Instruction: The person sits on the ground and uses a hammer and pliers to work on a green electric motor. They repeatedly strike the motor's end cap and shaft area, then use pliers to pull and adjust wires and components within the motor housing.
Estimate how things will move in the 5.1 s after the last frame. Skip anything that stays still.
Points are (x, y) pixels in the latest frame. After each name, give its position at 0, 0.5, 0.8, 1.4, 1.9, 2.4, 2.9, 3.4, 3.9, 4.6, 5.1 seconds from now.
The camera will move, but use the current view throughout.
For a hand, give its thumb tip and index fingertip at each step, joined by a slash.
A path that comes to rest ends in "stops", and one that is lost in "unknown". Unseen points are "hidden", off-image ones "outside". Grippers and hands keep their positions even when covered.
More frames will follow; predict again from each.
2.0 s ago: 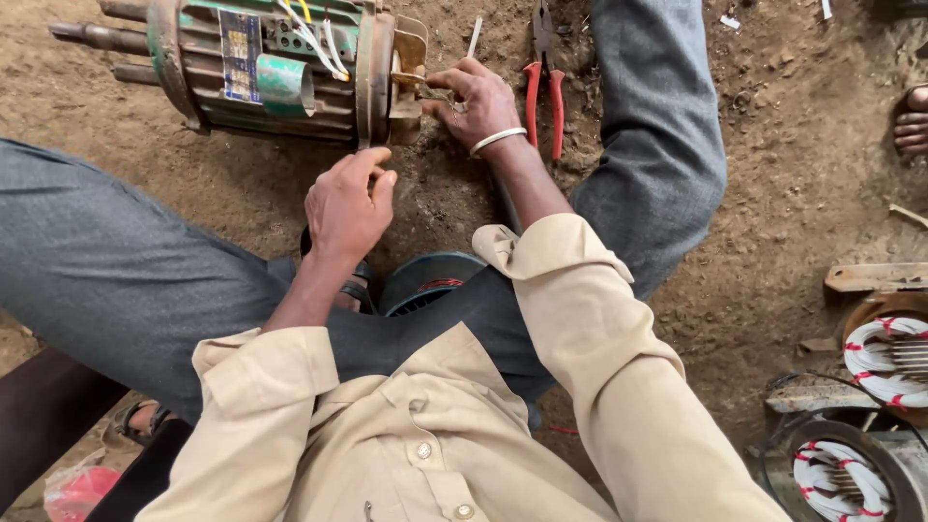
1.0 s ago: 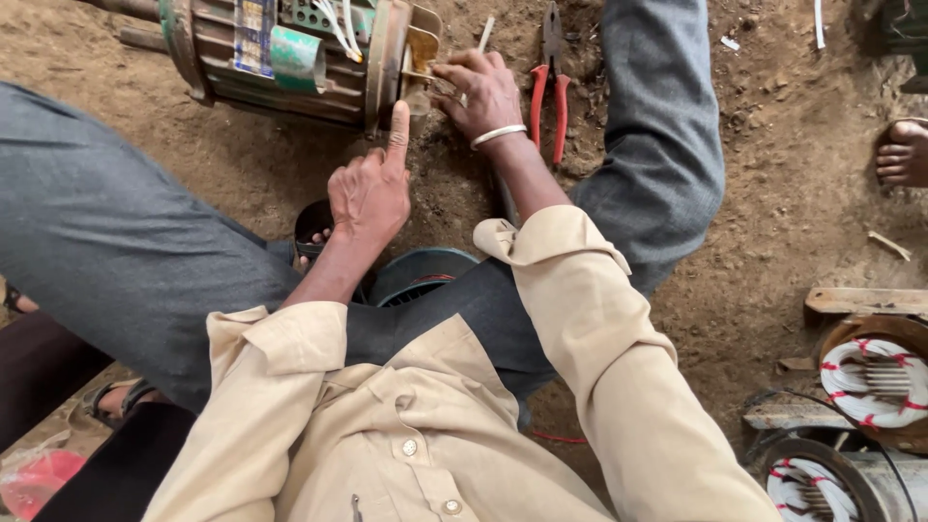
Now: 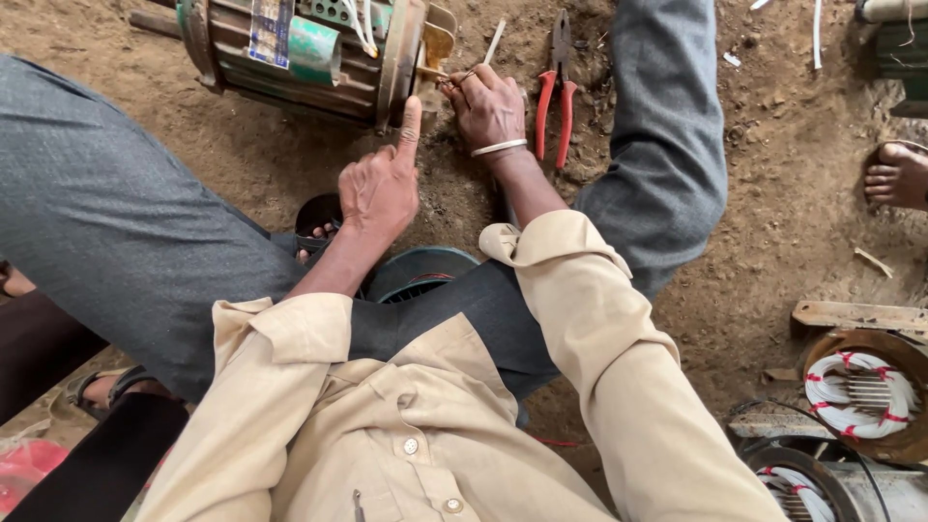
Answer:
red-handled pliers: (558, 84) (558, 84) (558, 84) (558, 84) (548, 99) (540, 91) (507, 132) (495, 148) (496, 146) (502, 147) (516, 142)
left hand: (407, 169)/(403, 99) (404, 165)/(411, 97) (396, 170)/(410, 98) (395, 176)/(414, 100) (400, 181)/(405, 119) (412, 133)/(417, 161) (410, 103)/(424, 126) (411, 103)/(422, 122) (414, 108)/(424, 132) stops
right hand: (451, 88)/(459, 83) (463, 75)/(467, 80) (446, 88)/(457, 72) (478, 81)/(478, 94) (501, 157)/(546, 117) (549, 141)/(546, 136) (534, 168)/(518, 135) (514, 170)/(517, 166) (510, 195)/(521, 139) (514, 170)/(519, 169) (539, 173)/(524, 141)

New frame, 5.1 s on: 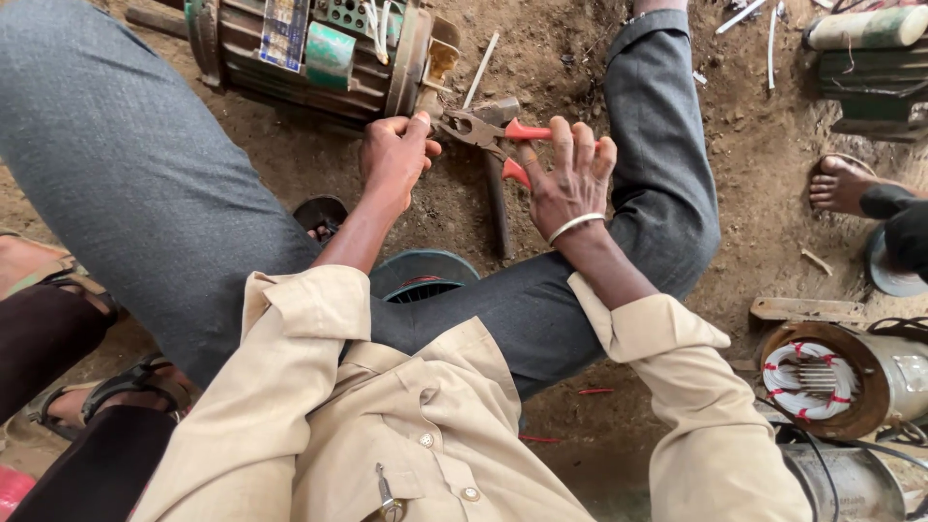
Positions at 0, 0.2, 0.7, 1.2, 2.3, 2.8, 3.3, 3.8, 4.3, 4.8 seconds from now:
red-handled pliers: (515, 149) (515, 146) (497, 152) (532, 149) (429, 150) (434, 149) stops
left hand: (423, 114)/(430, 137) (423, 114)/(429, 137) (424, 109)/(431, 136) (443, 135)/(440, 156) (366, 152)/(383, 146) (367, 149)/(382, 142) (372, 149)/(377, 144) stops
right hand: (538, 179)/(524, 149) (537, 168)/(526, 138) (503, 175)/(515, 178) (516, 173)/(512, 166) (423, 165)/(416, 149) (414, 165)/(411, 182) (409, 176)/(422, 183) (418, 164)/(416, 163) (429, 168)/(431, 179) (429, 169)/(422, 174)

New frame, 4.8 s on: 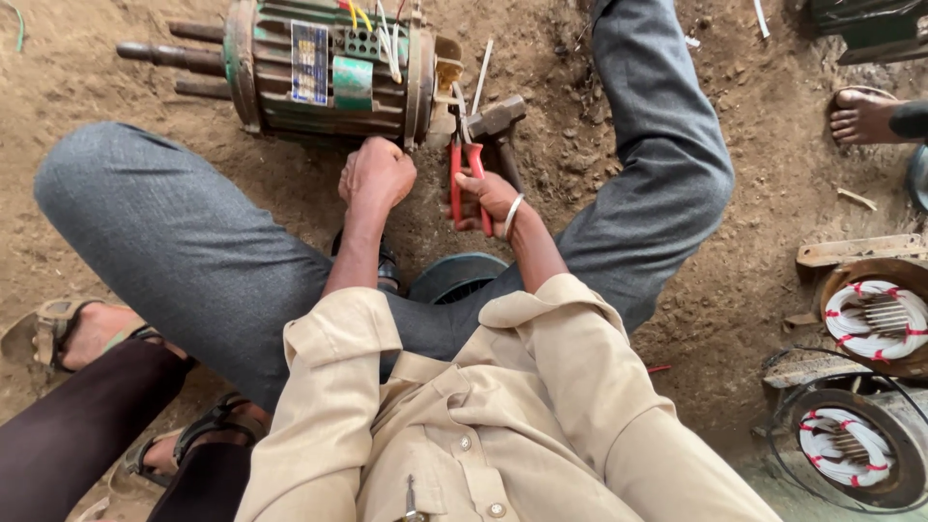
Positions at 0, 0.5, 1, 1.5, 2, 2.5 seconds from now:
right hand: (459, 175)/(453, 182) (456, 182)/(458, 182) (459, 171)/(445, 176) (456, 178)/(446, 180) (446, 177)/(440, 183) (457, 197)/(474, 185)

